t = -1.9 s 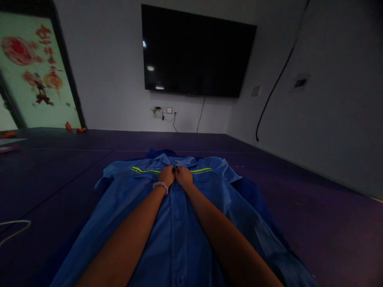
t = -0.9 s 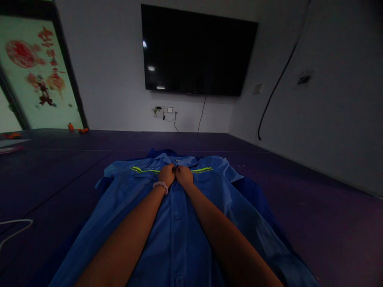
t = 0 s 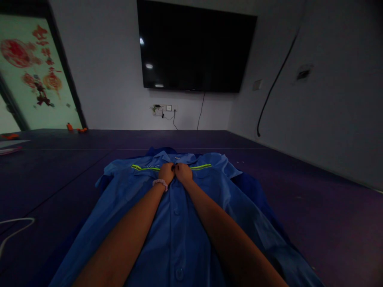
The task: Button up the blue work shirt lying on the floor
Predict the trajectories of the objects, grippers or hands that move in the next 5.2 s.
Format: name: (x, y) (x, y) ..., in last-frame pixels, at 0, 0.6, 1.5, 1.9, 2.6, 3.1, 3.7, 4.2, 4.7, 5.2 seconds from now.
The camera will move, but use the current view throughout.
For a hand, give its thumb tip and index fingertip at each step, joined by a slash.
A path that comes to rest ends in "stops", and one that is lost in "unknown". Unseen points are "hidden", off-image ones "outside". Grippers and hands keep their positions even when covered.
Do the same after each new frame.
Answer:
left hand: (173, 169)/(176, 169) (173, 168)/(175, 170) (172, 163)/(174, 166) (173, 164)/(175, 165) (169, 159)/(174, 169) (176, 178)/(172, 180) (174, 182)/(173, 186) (173, 179)/(173, 184) stops
right hand: (177, 167)/(176, 170) (177, 167)/(176, 170) (176, 164)/(176, 168) (176, 166)/(176, 167) (174, 169)/(174, 172) (180, 173)/(173, 175) (179, 185)/(174, 184) (174, 186)/(175, 186) stops

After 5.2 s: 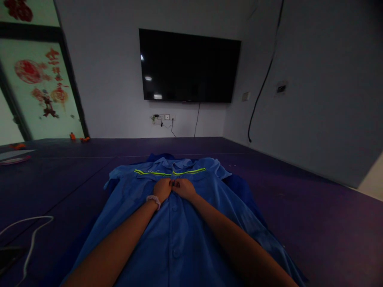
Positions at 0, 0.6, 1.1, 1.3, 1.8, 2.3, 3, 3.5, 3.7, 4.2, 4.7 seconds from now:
left hand: (173, 181)/(171, 186) (172, 185)/(171, 190) (171, 185)/(171, 189) (172, 185)/(171, 189) (171, 186)/(171, 190) (172, 186)/(170, 190) (172, 185)/(171, 191) (174, 188)/(171, 192) stops

